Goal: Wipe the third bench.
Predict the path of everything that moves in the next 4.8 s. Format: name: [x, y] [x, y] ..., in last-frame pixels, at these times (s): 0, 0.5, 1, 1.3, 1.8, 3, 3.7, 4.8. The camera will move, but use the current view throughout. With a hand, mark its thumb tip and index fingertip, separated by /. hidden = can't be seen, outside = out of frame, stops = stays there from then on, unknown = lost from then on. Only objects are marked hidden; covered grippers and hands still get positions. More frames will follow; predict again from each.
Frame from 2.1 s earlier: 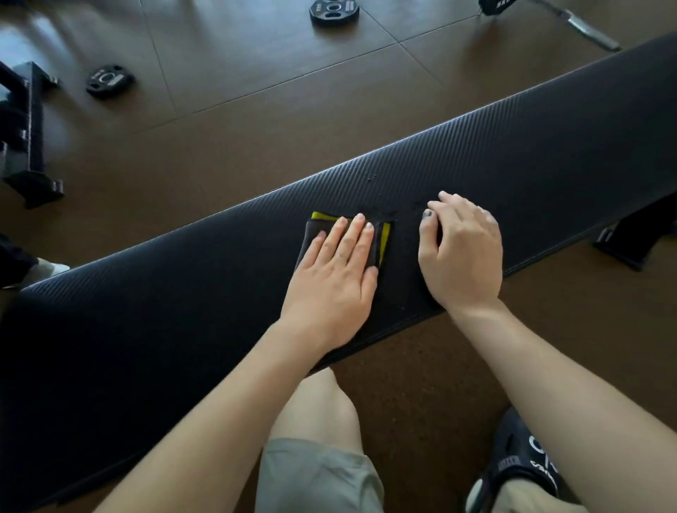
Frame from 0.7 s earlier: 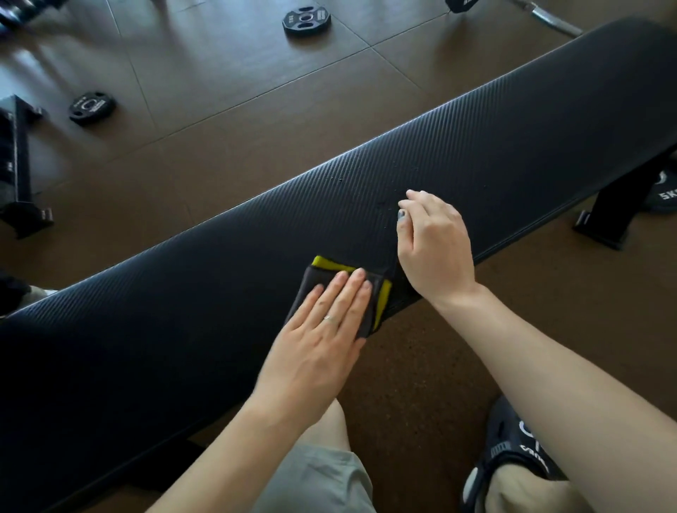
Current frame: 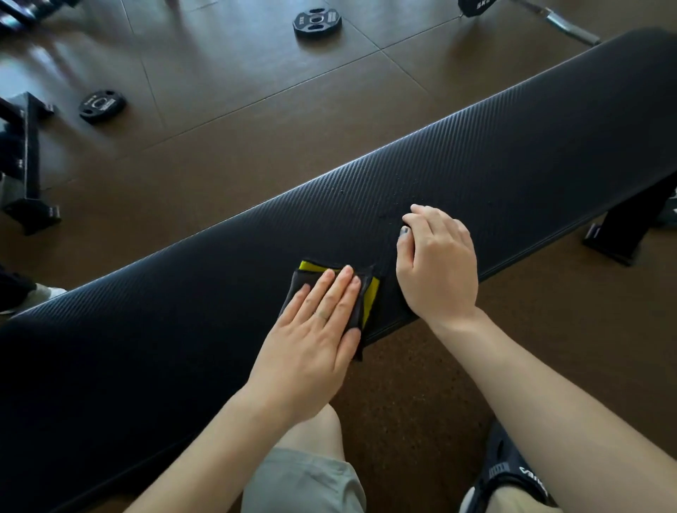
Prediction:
dark gray and yellow towel: [331, 296] [338, 229] [347, 174] [384, 279] [402, 277] [454, 191] [431, 141] [400, 141]
left hand: [359, 323]/[354, 272] [368, 248]/[357, 206] [374, 190]/[363, 158] [419, 312]/[409, 258] [434, 312]/[428, 262] [490, 197]/[465, 164] [459, 148]/[440, 122] [406, 144]/[388, 131]
right hand: [411, 228]/[410, 216] [415, 228]/[410, 217] [418, 226]/[412, 216] [470, 214]/[471, 202] [471, 216]/[471, 203] [514, 178]/[505, 173] stops

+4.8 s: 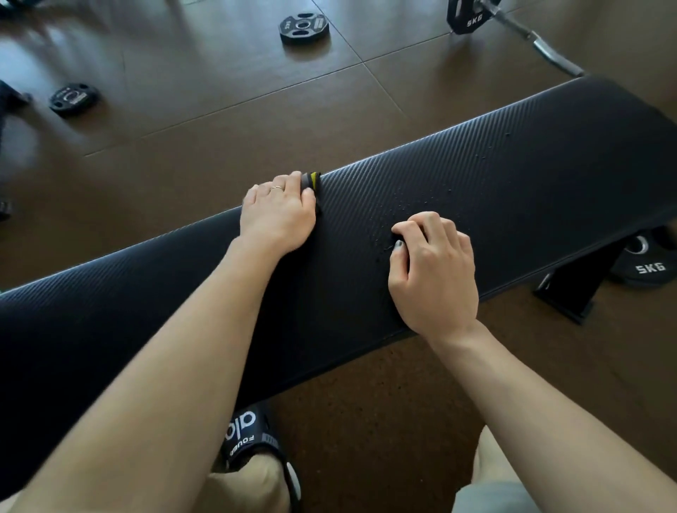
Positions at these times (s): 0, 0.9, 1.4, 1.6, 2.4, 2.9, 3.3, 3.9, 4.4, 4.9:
dark gray and yellow towel: [301, 184] [381, 303] [392, 285] [398, 282] [426, 229] [439, 175] [402, 219] [389, 198] [411, 198] [462, 211]
left hand: [303, 190]/[293, 171] [416, 341]/[412, 283] [426, 324]/[419, 269] [430, 315]/[423, 262] [462, 252]/[455, 208] [462, 195]/[462, 160] [421, 247]/[428, 204] [404, 226]/[413, 185] [436, 225]/[437, 182] [496, 251]/[501, 206]
right hand: [401, 244]/[398, 232] [457, 249]/[452, 227] [455, 247]/[451, 223] [480, 213]/[481, 199] [494, 211]/[489, 196] [506, 203]/[500, 191] [504, 210]/[502, 196] [503, 211]/[501, 196] [504, 210]/[501, 194] [534, 208]/[523, 197]

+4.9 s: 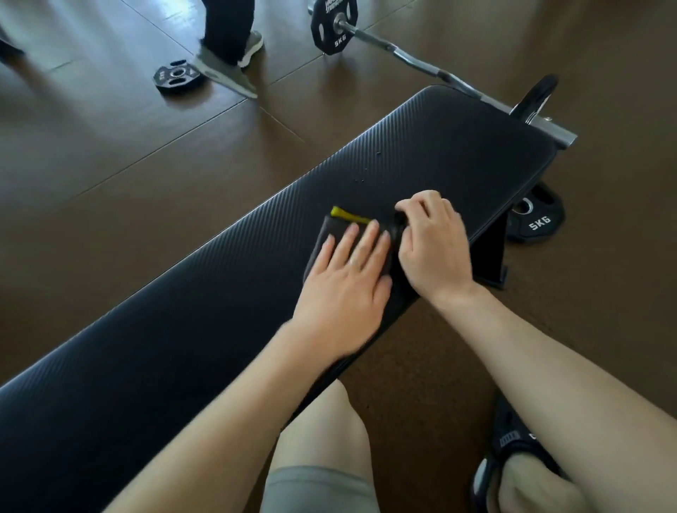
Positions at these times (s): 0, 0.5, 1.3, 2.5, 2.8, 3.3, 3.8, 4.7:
dark gray and yellow towel: [351, 241] [394, 210] [446, 208] [380, 145] [399, 159] [385, 141] [423, 121] [500, 163]
left hand: [391, 271]/[385, 226] [426, 229]/[421, 192] [481, 232]/[473, 189] [398, 151]/[385, 127] [425, 168]/[410, 137] [414, 148]/[396, 122] [446, 127]/[434, 104] [532, 182]/[521, 146]
right hand: [413, 220]/[404, 210] [451, 205]/[444, 198] [486, 169]/[476, 148] [453, 142]/[445, 151] [457, 146]/[447, 152] [464, 141]/[452, 152] [499, 129]/[491, 130] [531, 111]/[510, 126]

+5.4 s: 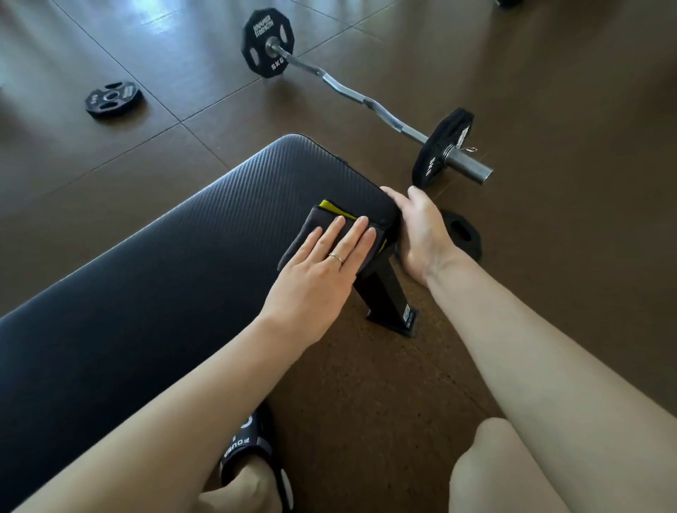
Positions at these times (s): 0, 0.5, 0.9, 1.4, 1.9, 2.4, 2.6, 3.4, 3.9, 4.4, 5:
dark gray and yellow towel: [333, 238] [348, 221] [358, 190] [310, 157] [295, 175] [239, 173] [225, 200] [266, 222] [226, 199] [302, 158] [351, 189]
left hand: [343, 278]/[362, 226] [366, 259]/[377, 209] [380, 207]/[383, 172] [322, 165]/[322, 138] [307, 187]/[310, 156] [238, 179]/[237, 155] [248, 215]/[238, 183] [181, 224]/[163, 208] stops
right hand: [400, 190]/[378, 189] [420, 187]/[386, 196] [398, 180]/[370, 193] [368, 172]/[364, 193] [337, 167]/[359, 175] [339, 168]/[362, 178] [338, 173]/[363, 179] [242, 233]/[236, 199] [203, 213]/[189, 189] [293, 160]/[299, 138] [347, 189]/[362, 163]

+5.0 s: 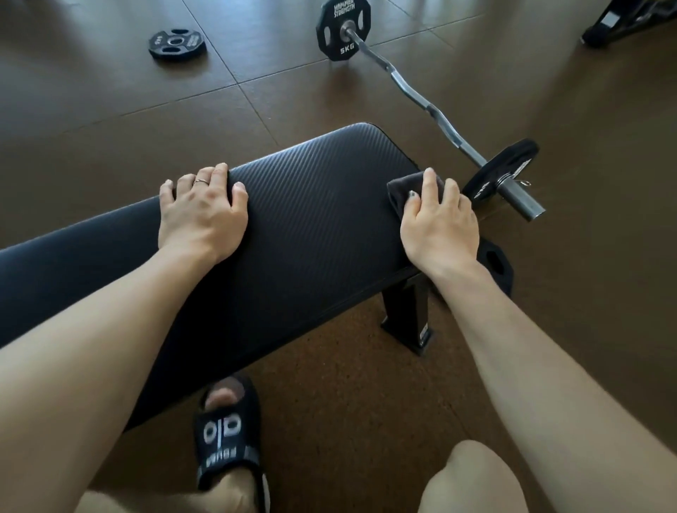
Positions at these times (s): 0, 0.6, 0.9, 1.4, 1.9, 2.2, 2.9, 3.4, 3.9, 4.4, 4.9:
dark gray and yellow towel: [418, 195] [359, 250] [309, 264] [294, 222] [222, 184] [229, 224] [167, 212] [152, 287] [252, 227] [457, 41] hidden
left hand: [235, 184]/[217, 165] [234, 183]/[220, 165] [233, 186]/[220, 169] [223, 181]/[222, 169] [117, 174]/[149, 205] [107, 176]/[151, 202] outside/[40, 205] [29, 191]/[75, 208] [230, 199]/[235, 191] outside unknown
right hand: [417, 194]/[435, 170] [341, 262]/[365, 232] [279, 268]/[300, 233] [257, 220]/[280, 187] [183, 187]/[203, 159] [212, 229]/[218, 195] [128, 218]/[144, 184] [133, 302]/[125, 272] [246, 196]/[223, 206] outside/[442, 16] unknown

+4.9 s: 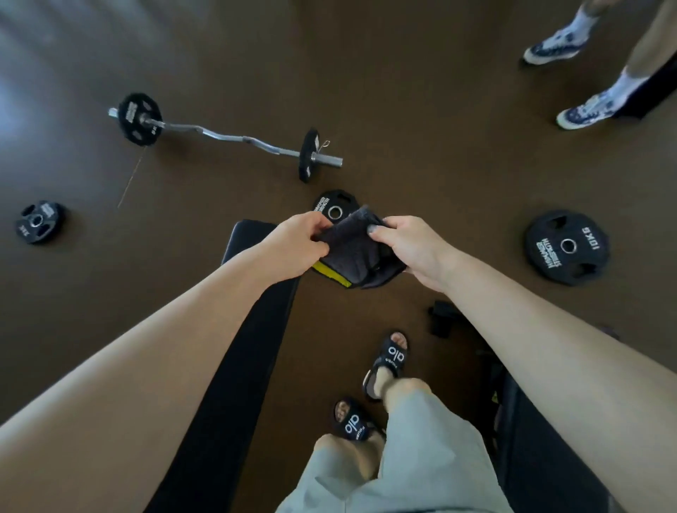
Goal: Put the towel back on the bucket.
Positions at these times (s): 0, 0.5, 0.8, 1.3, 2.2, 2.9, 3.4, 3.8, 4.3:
dark gray and yellow towel: [355, 249] [549, 250] [661, 351] outside outside hidden hidden hidden hidden
left hand: [323, 244]/[333, 234] [539, 232]/[539, 220] [645, 326]/outside outside outside unknown
right hand: [372, 230]/[362, 237] [579, 237]/[555, 248] outside outside outside unknown

